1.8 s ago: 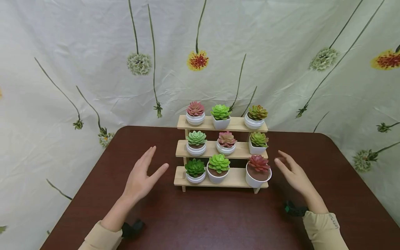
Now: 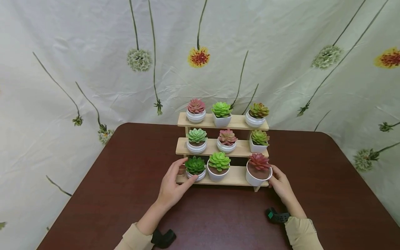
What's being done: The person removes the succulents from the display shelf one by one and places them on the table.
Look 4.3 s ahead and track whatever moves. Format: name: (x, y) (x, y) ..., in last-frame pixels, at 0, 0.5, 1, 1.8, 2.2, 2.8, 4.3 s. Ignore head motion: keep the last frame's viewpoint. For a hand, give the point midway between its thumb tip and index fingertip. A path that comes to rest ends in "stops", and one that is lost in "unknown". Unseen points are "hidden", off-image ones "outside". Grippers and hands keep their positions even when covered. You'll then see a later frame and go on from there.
dark green succulent in ribbed white pot: (196, 169) (196, 169) (195, 168) (184, 164) (178, 161) (169, 158) (159, 165)
left hand: (184, 167) (187, 168) (189, 171) (178, 166) (172, 163) (162, 161) (151, 165)

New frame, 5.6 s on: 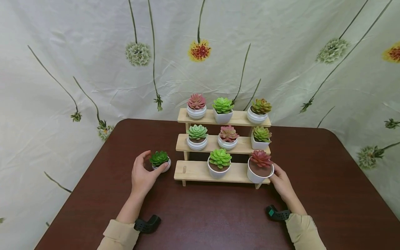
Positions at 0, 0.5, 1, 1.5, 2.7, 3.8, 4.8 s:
lime green succulent in round white pot: (219, 163) (219, 163) (219, 163) (219, 163) (219, 162) (228, 176) (236, 191)
left hand: (151, 157) (156, 153) (175, 156) (193, 159) (210, 163) (221, 177) (228, 191)

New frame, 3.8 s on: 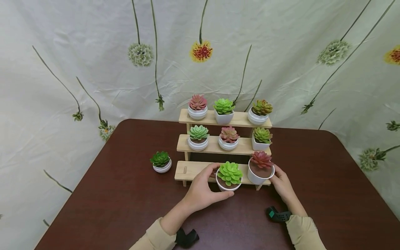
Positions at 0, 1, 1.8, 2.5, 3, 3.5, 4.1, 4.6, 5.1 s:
lime green succulent in round white pot: (229, 177) (237, 192) (235, 193) (235, 194) (236, 195) stops
left hand: (221, 177) (229, 192) (226, 194) (227, 195) (227, 195) (228, 195) (229, 182) (241, 169) (252, 166)

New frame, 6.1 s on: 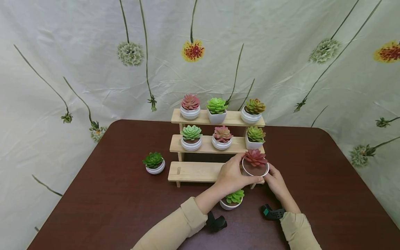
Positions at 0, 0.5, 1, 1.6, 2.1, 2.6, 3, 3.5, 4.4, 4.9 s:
dark red succulent in large white pot: (255, 165) (250, 167) (241, 173) (226, 174) (208, 175) (207, 183) (205, 190) stops
left hand: (247, 164) (242, 167) (234, 173) (219, 174) (201, 175) (200, 184) (197, 190) (198, 193) (197, 192) (186, 169)

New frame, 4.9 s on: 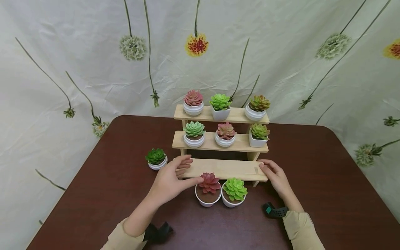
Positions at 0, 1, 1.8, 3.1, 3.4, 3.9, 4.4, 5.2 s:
mint green succulent in ribbed white pot: (194, 134) (194, 134) (194, 134) (183, 151) (184, 162) (184, 175) (182, 182) (186, 189)
left hand: (189, 166) (183, 135) (185, 136) (175, 154) (176, 164) (175, 177) (172, 183) (178, 190)

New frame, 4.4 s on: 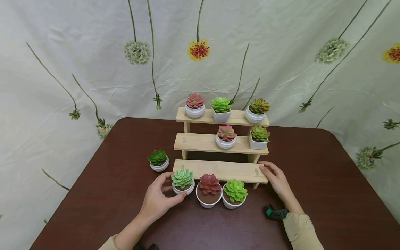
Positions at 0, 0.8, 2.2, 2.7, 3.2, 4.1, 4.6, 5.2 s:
mint green succulent in ribbed white pot: (183, 182) (187, 189) stops
left hand: (174, 184) (179, 191) (178, 176) (188, 157) (202, 144) (215, 138) (217, 137) (218, 141)

